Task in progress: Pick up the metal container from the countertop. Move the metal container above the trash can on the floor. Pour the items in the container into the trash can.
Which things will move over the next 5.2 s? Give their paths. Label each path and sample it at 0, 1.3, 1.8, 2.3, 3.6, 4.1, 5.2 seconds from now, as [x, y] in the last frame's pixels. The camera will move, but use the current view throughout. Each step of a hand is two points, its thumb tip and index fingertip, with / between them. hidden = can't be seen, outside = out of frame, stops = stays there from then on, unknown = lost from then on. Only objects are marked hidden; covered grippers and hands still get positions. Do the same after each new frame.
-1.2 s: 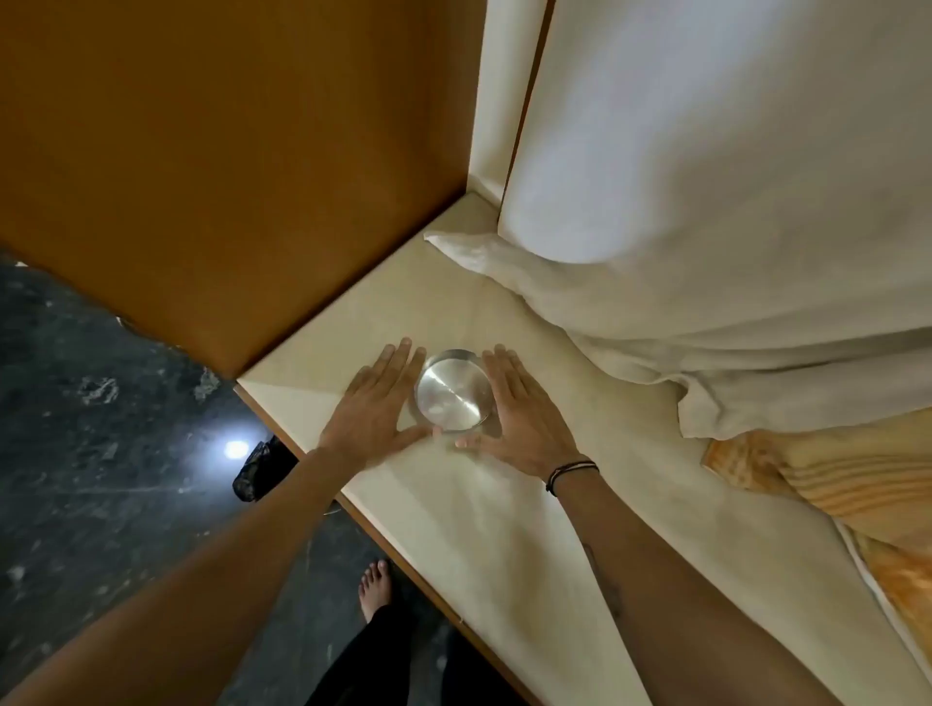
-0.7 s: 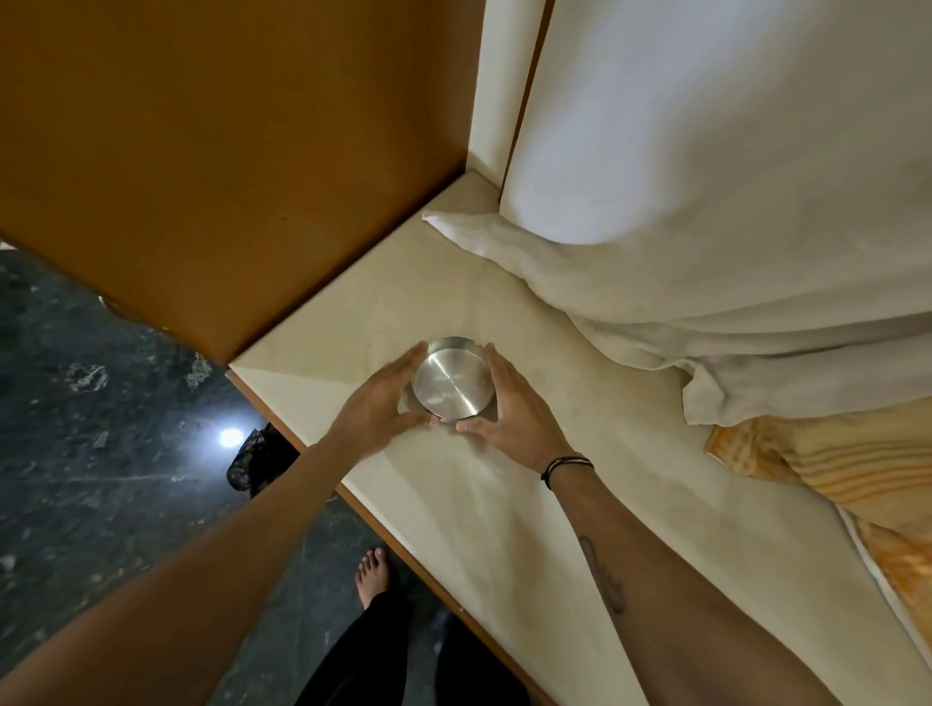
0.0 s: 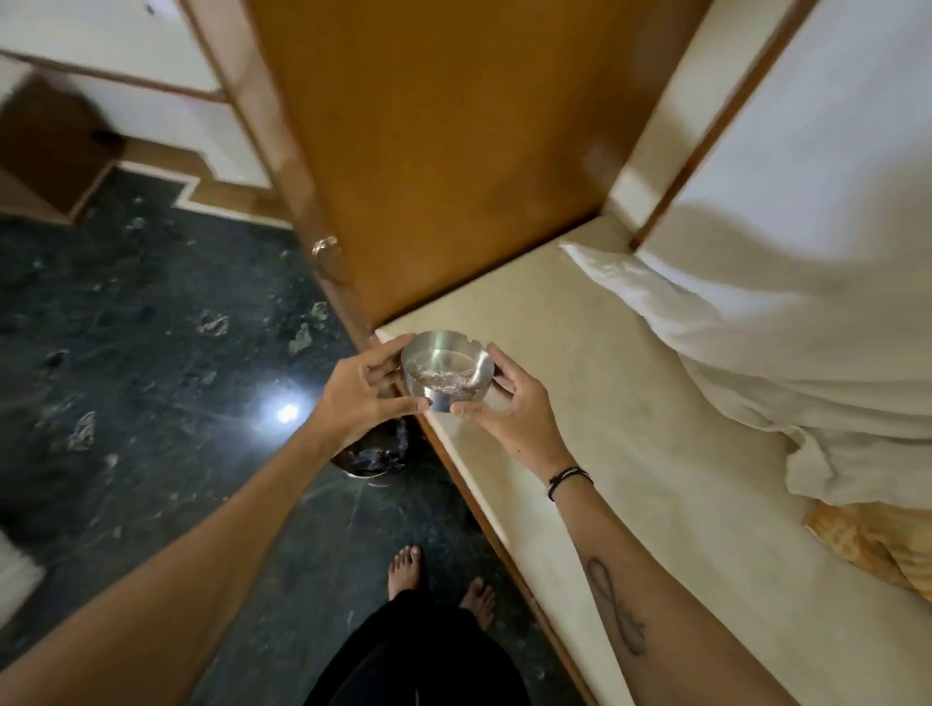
round steel container: [447, 370] [359, 427] [362, 427] [384, 431] [370, 434] [370, 436] [359, 433]
left hand: [422, 416]/[410, 345] [354, 424]/[352, 419] [335, 409]/[347, 420] [342, 529]/[341, 522] [335, 525]/[335, 518] [335, 524]/[336, 519] [336, 414]/[344, 427]
right hand: [451, 412]/[484, 347] [371, 420]/[371, 424] [377, 438]/[383, 412] [365, 474]/[354, 425] [361, 458]/[359, 415] [359, 463]/[352, 419] [359, 410]/[368, 424]

